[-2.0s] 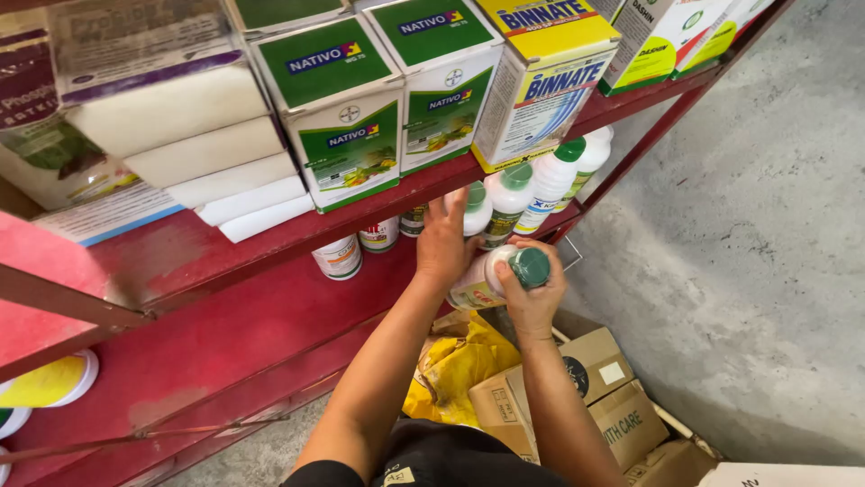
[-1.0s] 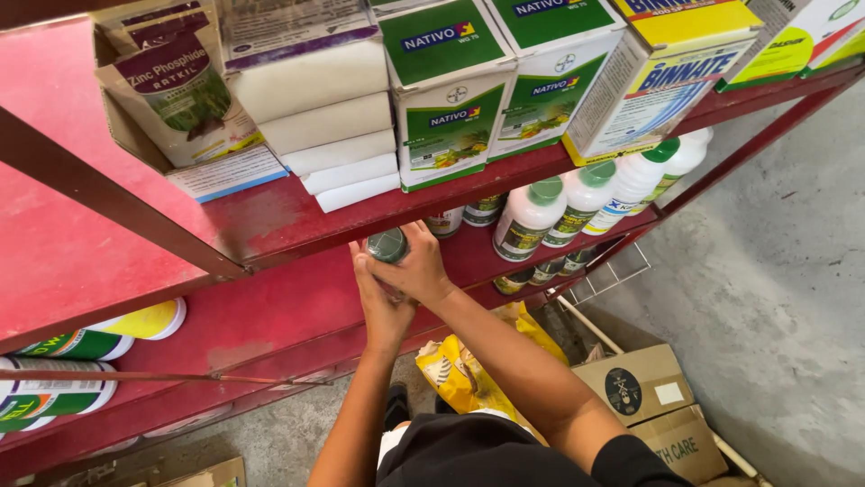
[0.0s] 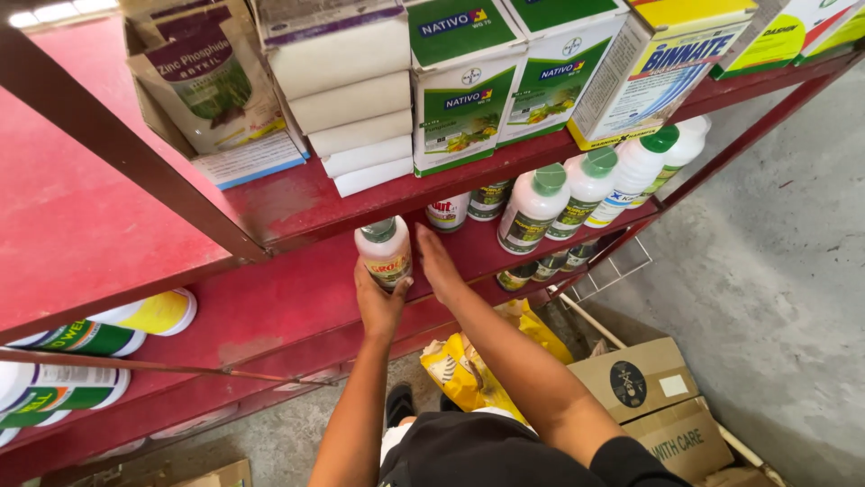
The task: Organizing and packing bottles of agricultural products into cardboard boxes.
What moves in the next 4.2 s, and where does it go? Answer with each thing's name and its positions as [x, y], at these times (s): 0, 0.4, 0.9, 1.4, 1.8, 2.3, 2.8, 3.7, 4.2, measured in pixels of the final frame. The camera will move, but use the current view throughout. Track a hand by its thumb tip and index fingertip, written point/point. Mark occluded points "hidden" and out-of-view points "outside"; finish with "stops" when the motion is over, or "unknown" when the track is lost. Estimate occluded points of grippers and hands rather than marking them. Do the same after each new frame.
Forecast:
white bottle with dark green cap and red GRO lettering: [385, 253] [380, 253] [377, 251] [388, 247] [402, 248] [423, 248] [406, 254] stops
white bottle with light green cap and dark green label: [489, 200] [489, 200] [464, 205] [447, 211] [458, 242] [461, 244] [438, 251] stops
small white bottle with red-lettered label: [447, 211] [433, 214] [393, 224] [393, 224] [393, 224] [393, 224] hidden hidden hidden
left hand: [410, 280]/[368, 250] [405, 278]/[361, 250] [405, 275]/[360, 250] [414, 273]/[367, 244] [422, 278]/[383, 241] [431, 281]/[403, 243] [362, 235]/[335, 217] [416, 230]/[418, 213] [414, 221]/[409, 205]
right hand: [425, 230]/[417, 223] [459, 203]/[459, 199] [462, 157]/[479, 139] [437, 194]/[447, 172] [450, 219]/[471, 193] [454, 226]/[473, 191] [407, 182]/[415, 173] [428, 199]/[445, 183] [405, 229]/[409, 207]

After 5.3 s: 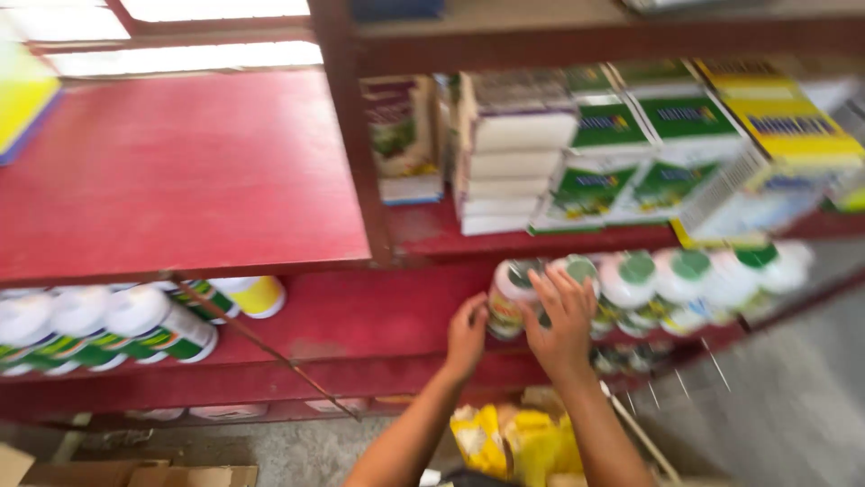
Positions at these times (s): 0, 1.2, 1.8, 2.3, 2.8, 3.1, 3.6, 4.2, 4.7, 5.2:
left hand: [483, 309]/[484, 297] outside outside outside outside outside outside outside outside outside
right hand: [522, 305]/[533, 273] outside outside outside outside outside outside outside outside outside

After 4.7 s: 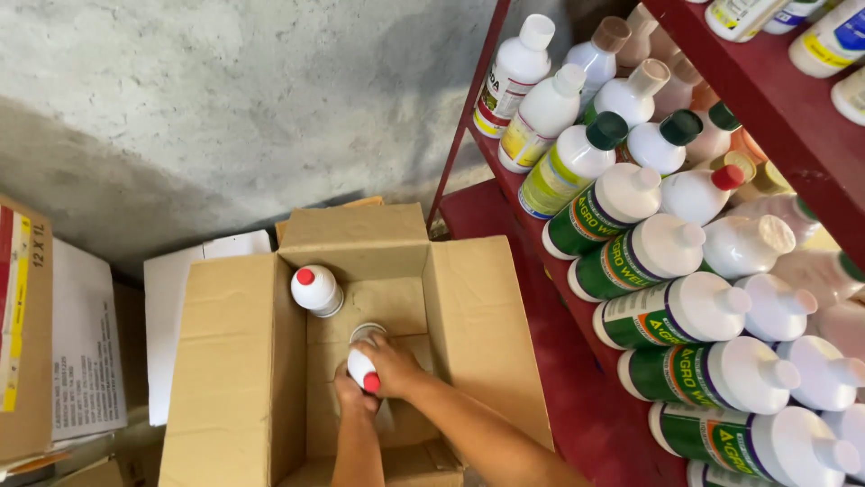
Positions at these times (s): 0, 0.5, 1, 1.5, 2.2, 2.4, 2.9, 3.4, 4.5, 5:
white bottle with red cap: [366, 360] [384, 362] [413, 439] outside outside outside outside outside outside outside
left hand: [345, 358]/[362, 346] [362, 355]/[370, 348] [361, 391]/[390, 385] [536, 452]/[543, 451] outside outside outside outside outside outside
right hand: [369, 386]/[352, 344] [382, 383]/[372, 340] outside/[427, 416] outside outside unknown

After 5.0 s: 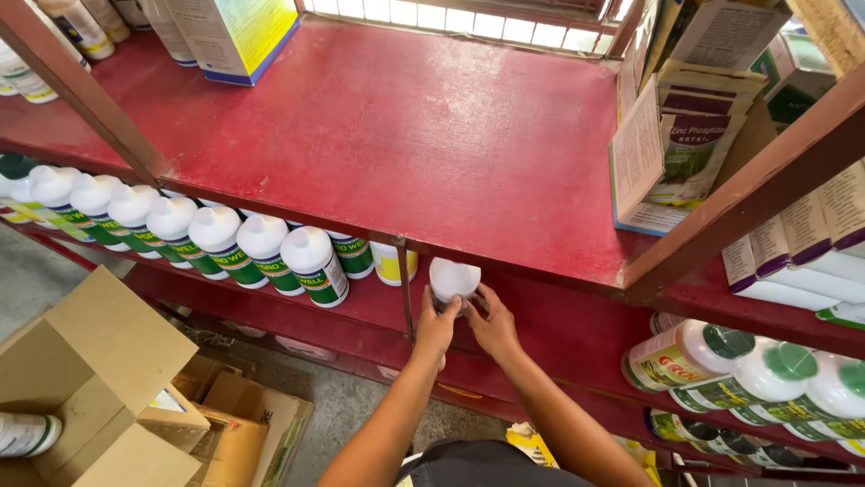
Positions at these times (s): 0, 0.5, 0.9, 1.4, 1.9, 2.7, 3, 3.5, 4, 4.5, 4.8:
white bottle with red cap: [454, 281] [442, 269] [439, 268] [428, 265] stops
white bottle with red cap: [23, 434] [23, 434] [23, 434] [23, 434] [23, 434] [23, 434] [23, 434] [23, 434] [23, 434] outside outside
plain brown cardboard box with four flaps: [68, 399] [68, 399] [68, 399] [68, 399] [68, 399] [68, 399] [68, 399] outside [111, 454] stops
left hand: [458, 297]/[429, 284] [453, 279]/[417, 269] [450, 275]/[416, 266] [445, 350]/[437, 337] [352, 394]/[346, 379] outside outside outside outside outside outside
right hand: [463, 304]/[474, 282] [454, 284]/[465, 263] [452, 280]/[464, 262] [441, 362]/[439, 330] [354, 408]/[341, 381] outside outside outside outside outside/[110, 477] outside/[78, 481]

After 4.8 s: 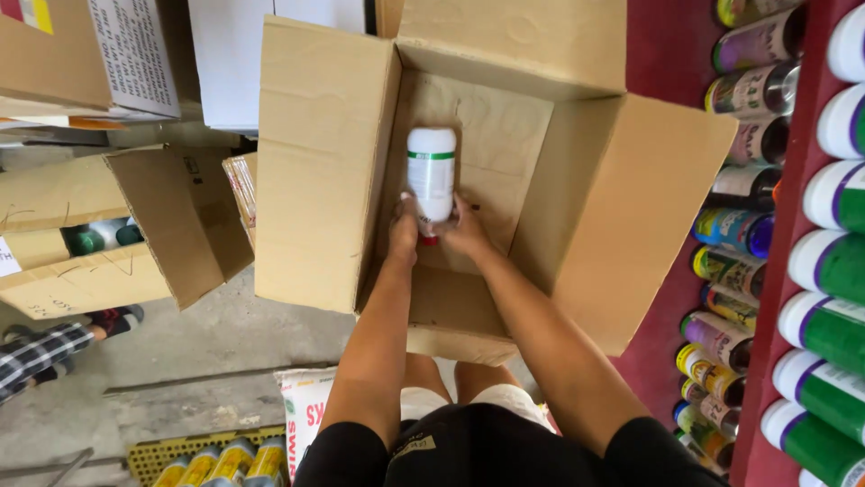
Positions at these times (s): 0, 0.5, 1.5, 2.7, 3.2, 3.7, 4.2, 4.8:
white bottle with red cap: [431, 179] [415, 168] [501, 238] outside outside outside outside outside
left hand: [405, 196]/[410, 199] [404, 184]/[417, 188] [448, 205]/[470, 206] outside outside outside outside outside
right hand: [428, 228]/[446, 190] [422, 199]/[441, 153] [494, 303]/[544, 224] outside outside outside outside outside

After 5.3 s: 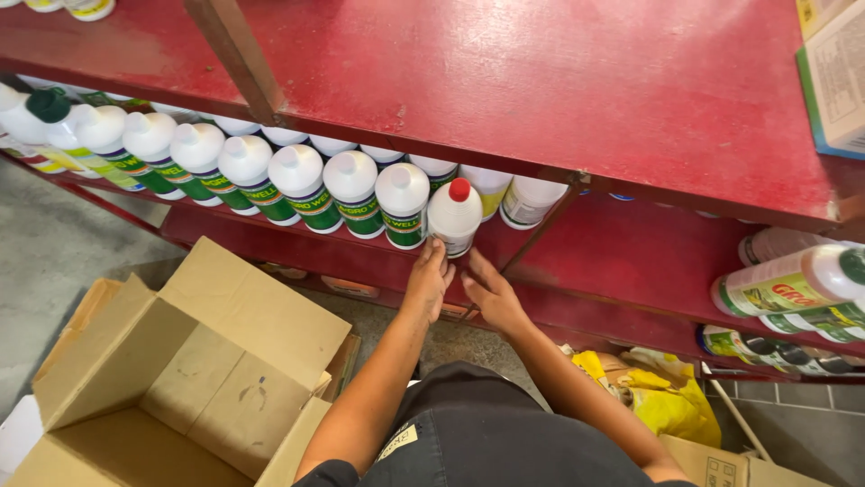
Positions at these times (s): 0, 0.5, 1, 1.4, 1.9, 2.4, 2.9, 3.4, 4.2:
white bottle with red cap: [454, 218] [452, 221] [425, 216] stops
plain brown cardboard box with four flaps: [182, 386] [182, 386] [182, 386] [182, 386] [201, 368] [165, 386] [186, 402] [184, 406] [182, 410]
left hand: [438, 242]/[436, 233] [445, 242]/[433, 231] [397, 317]/[393, 310] [275, 445]/[261, 455] [230, 486]/[244, 486] outside outside/[214, 486] outside/[223, 477] outside/[213, 472]
right hand: [468, 280]/[472, 250] [512, 286]/[508, 272] [445, 327]/[436, 310] [351, 402]/[345, 381] [303, 387]/[308, 368] [218, 365]/[239, 347] [96, 342]/[89, 297] [80, 281]/[97, 281] [296, 349]/[327, 319]

